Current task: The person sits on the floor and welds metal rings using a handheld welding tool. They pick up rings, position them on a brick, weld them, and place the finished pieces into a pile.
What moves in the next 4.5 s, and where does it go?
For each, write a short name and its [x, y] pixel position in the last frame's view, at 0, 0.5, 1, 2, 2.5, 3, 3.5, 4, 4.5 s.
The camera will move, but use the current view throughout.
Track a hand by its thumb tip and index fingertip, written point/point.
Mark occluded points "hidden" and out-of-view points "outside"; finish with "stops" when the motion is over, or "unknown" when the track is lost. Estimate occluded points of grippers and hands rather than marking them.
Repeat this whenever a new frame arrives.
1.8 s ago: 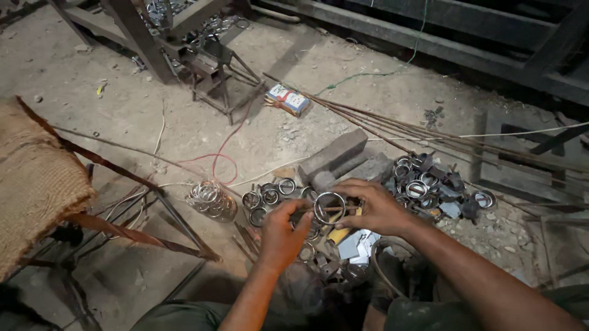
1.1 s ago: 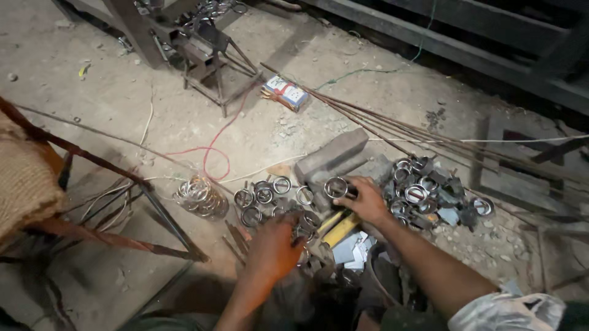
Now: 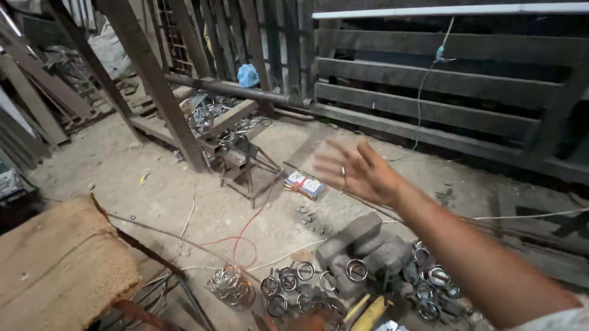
left hand: [336, 326]/[336, 308] [336, 325]/[335, 303] [335, 324]/[333, 297] [303, 286]/[308, 268] [343, 322]/[336, 316] outside [322, 327]/[327, 313] [294, 294]/[275, 252] [294, 309]/[287, 252]
right hand: [363, 147]/[328, 148] [456, 312]/[431, 279] [478, 313]/[459, 292] [454, 301]/[434, 281] [435, 305]/[412, 271] [484, 248]/[383, 221] [428, 312]/[409, 288] [428, 316]/[410, 300] [429, 319]/[411, 304]

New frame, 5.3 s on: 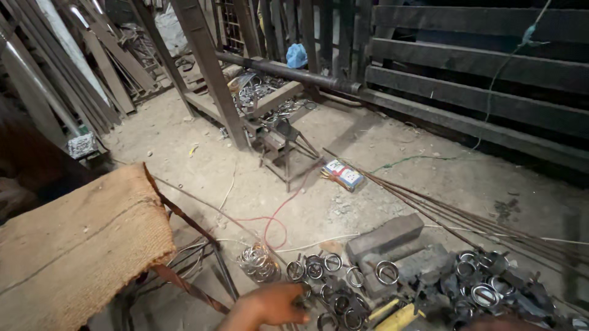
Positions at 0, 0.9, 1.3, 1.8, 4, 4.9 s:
left hand: [306, 322]/[303, 300] [302, 322]/[300, 303] [300, 320]/[295, 304] [297, 318]/[293, 300] [294, 307]/[301, 294] [301, 305]/[307, 293]

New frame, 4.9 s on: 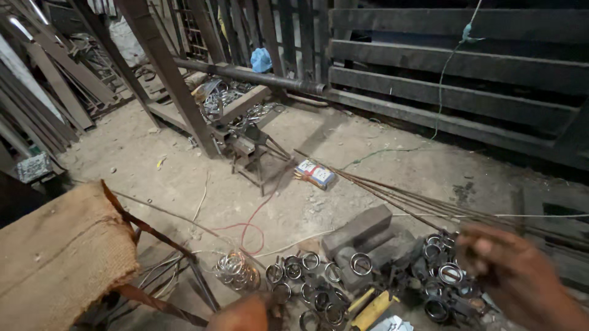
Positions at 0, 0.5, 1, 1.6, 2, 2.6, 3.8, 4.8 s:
left hand: [278, 312]/[284, 299] [333, 271]/[326, 250] [332, 291]/[334, 263] [346, 285]/[340, 248] [336, 270]/[341, 258] [335, 271]/[345, 259] [338, 271]/[341, 254] [335, 268]/[335, 263]
right hand: [475, 250]/[461, 239] [431, 279]/[419, 259] [390, 269]/[392, 258] [375, 279]/[379, 268] [370, 275]/[374, 273] [371, 271]/[370, 263] [374, 270]/[376, 258] [413, 320]/[419, 307]

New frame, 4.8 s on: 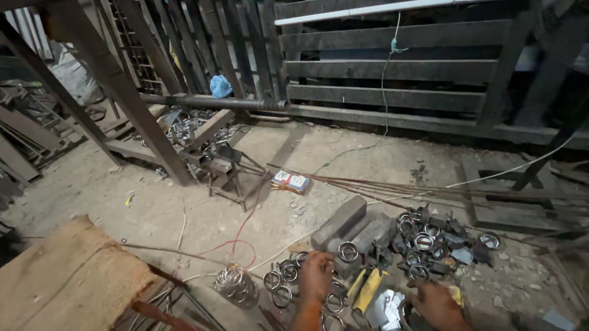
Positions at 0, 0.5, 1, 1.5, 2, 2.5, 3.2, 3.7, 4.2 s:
yellow and black welding electrode holder: [456, 300] [456, 300] [456, 300] [456, 300] [456, 300] [456, 300] [473, 321] [441, 278] [421, 277]
left hand: [331, 263]/[330, 258] [327, 269]/[328, 263] [335, 278]/[335, 272] [334, 282]/[336, 279] [334, 282]/[336, 276] [338, 280]/[337, 274] [340, 277]/[339, 270] [341, 271]/[341, 269] [350, 274]/[348, 263]
right hand: [407, 296]/[410, 284] [405, 295]/[405, 285] [396, 298]/[396, 289] [396, 298]/[395, 290] [401, 301]/[399, 290] [428, 290]/[427, 287] [468, 322]/[474, 328] [439, 284]/[442, 281] [416, 288]/[414, 279]

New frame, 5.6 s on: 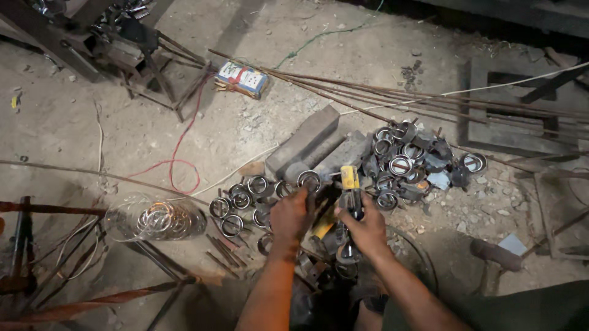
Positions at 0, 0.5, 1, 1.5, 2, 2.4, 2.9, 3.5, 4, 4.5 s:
left hand: [313, 195]/[308, 190] [290, 190]/[288, 177] [287, 192]/[293, 178] [292, 186]/[291, 171] [312, 193]/[307, 181] [312, 192]/[308, 184] [313, 191]/[309, 179] stops

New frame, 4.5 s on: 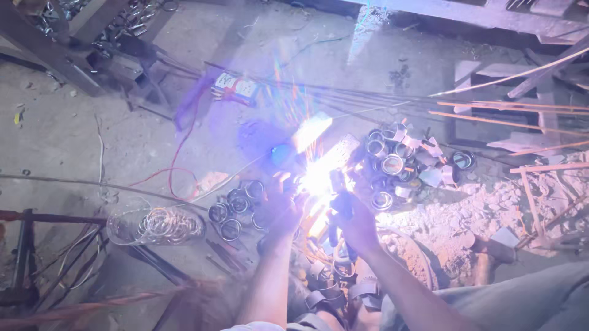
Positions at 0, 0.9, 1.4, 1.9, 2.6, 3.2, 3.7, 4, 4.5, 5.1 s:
yellow and black welding electrode holder: [341, 198] [350, 192] [344, 197] [342, 199] [353, 193] stops
left hand: [307, 195]/[302, 185] [307, 197]/[298, 180] [307, 196]/[288, 172] [308, 194]/[290, 173] [309, 195]/[290, 173] [312, 197]/[292, 172] [306, 194]/[291, 180] [289, 195]/[290, 184] [299, 196]/[301, 190] [296, 197]/[296, 195]
right hand: [330, 212]/[334, 198] [337, 205]/[345, 193] [331, 209]/[339, 195] [334, 214]/[336, 206] [342, 205]/[349, 192] stops

